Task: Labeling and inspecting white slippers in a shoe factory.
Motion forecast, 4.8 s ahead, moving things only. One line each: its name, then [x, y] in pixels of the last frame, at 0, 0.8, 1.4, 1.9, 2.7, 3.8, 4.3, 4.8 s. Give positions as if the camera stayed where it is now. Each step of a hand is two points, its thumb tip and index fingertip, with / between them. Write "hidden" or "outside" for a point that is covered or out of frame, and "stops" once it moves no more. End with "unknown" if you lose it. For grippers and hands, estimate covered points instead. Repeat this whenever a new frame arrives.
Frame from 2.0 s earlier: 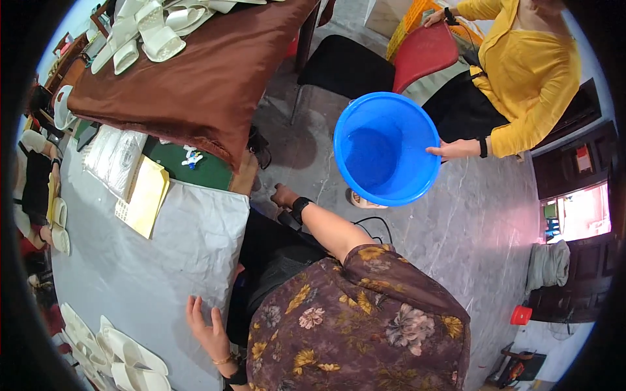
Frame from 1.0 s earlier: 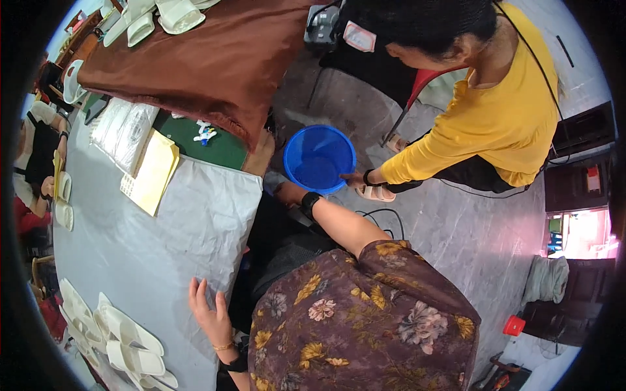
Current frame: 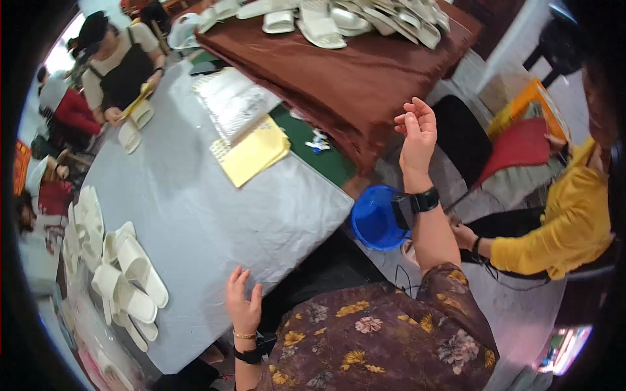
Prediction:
white slipper: hidden [315, 20] [315, 20] [318, 18] [322, 38] [213, 268] [213, 262] [197, 259]
white slipper: hidden hidden hidden [346, 22] [343, 38] [242, 221] [240, 223] [234, 222]
left hand: [256, 287]/[245, 273] [238, 294]/[228, 287] [239, 296]/[232, 289] [240, 293]/[233, 287] [242, 289]/[236, 284] [205, 299]/[197, 290] [226, 275]/[194, 267] [264, 261]/[242, 245]
right hand: [406, 114]/[411, 101] [271, 113]/[273, 115] [336, 47]/[338, 50] [343, 40]/[344, 43] [362, 57]/[356, 55] [229, 173]/[230, 166] [238, 213]/[214, 195] [261, 245]/[259, 241]

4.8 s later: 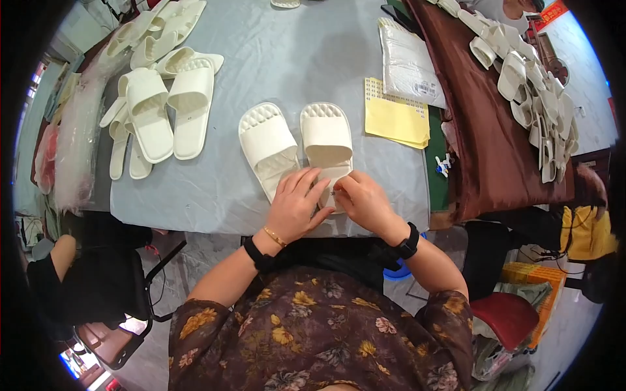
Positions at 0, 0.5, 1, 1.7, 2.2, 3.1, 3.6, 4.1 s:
right hand: [340, 195]/[341, 191] [338, 196]/[339, 191] [338, 197]/[340, 192] [341, 193]/[342, 191] [337, 188]/[343, 190] [338, 195]/[342, 196] [337, 191]/[343, 191] [343, 175]/[345, 173]

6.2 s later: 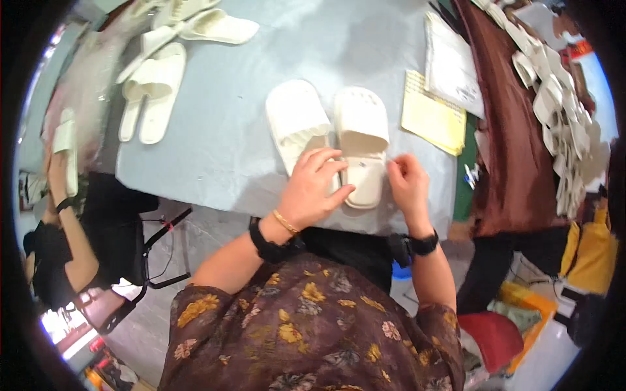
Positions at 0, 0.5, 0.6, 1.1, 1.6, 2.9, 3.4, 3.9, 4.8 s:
white slipper: [299, 129] [300, 118] [286, 104] [171, 66] [184, 73] stops
white slipper: [362, 145] [351, 134] [336, 129] [208, 75] [222, 83] stops
white slipper: hidden hidden hidden [558, 104] [558, 104] hidden [597, 142] [297, 144] [285, 150]
white slipper: hidden hidden hidden hidden hidden hidden [549, 144] [371, 146] [353, 158]
left hand: [348, 190]/[344, 165] [360, 154]/[333, 128] [344, 143]/[319, 115] [198, 93]/[185, 77] [277, 180]/[267, 156] [307, 182]/[293, 156] [307, 175]/[293, 147] [271, 149]/[270, 135] [267, 164]/[257, 128]
right hand: [392, 162]/[395, 164] [391, 167]/[393, 167] [390, 167]/[392, 167] [462, 151]/[460, 148] [536, 142]/[535, 142] [544, 142]/[542, 142] [583, 207]/[579, 197] [358, 195]/[352, 182] [380, 161]/[386, 164]

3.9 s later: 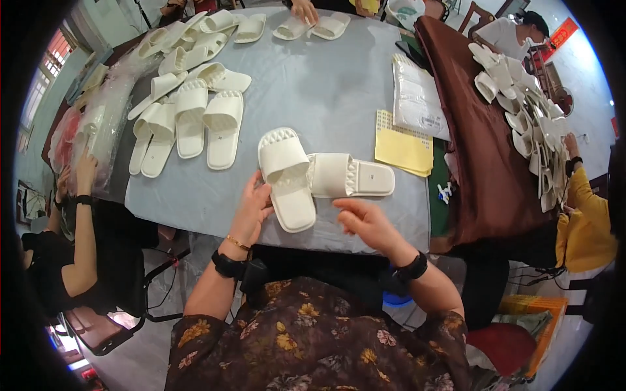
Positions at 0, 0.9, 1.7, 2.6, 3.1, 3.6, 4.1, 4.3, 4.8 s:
white slipper: [287, 178] [277, 184] [285, 180] [287, 163] stops
white slipper: [348, 176] [335, 190] [330, 175] [332, 168] stops
left hand: [266, 183]/[264, 173] [262, 196]/[253, 167] [278, 196]/[267, 172] [330, 212]/[334, 188] [331, 212]/[333, 187] [332, 212]/[331, 189] stops
right hand: [340, 218]/[335, 209] [359, 191]/[365, 194] [347, 179]/[350, 180] [349, 197]/[348, 196] [347, 196]/[349, 196] [345, 189]/[346, 189] [345, 187]/[346, 183] [346, 185]/[349, 180] [351, 181]/[355, 181]

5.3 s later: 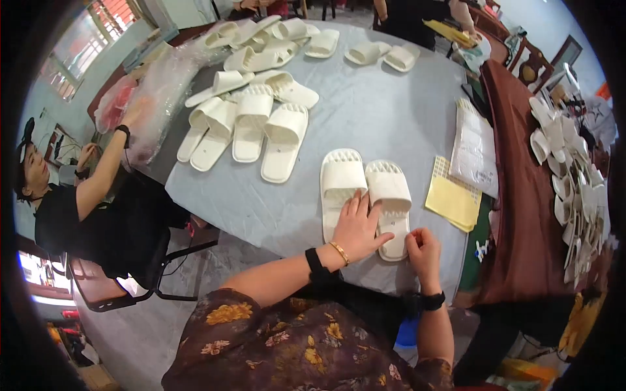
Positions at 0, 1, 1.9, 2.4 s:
left hand: [391, 233]/[378, 199] outside outside [183, 388]/outside

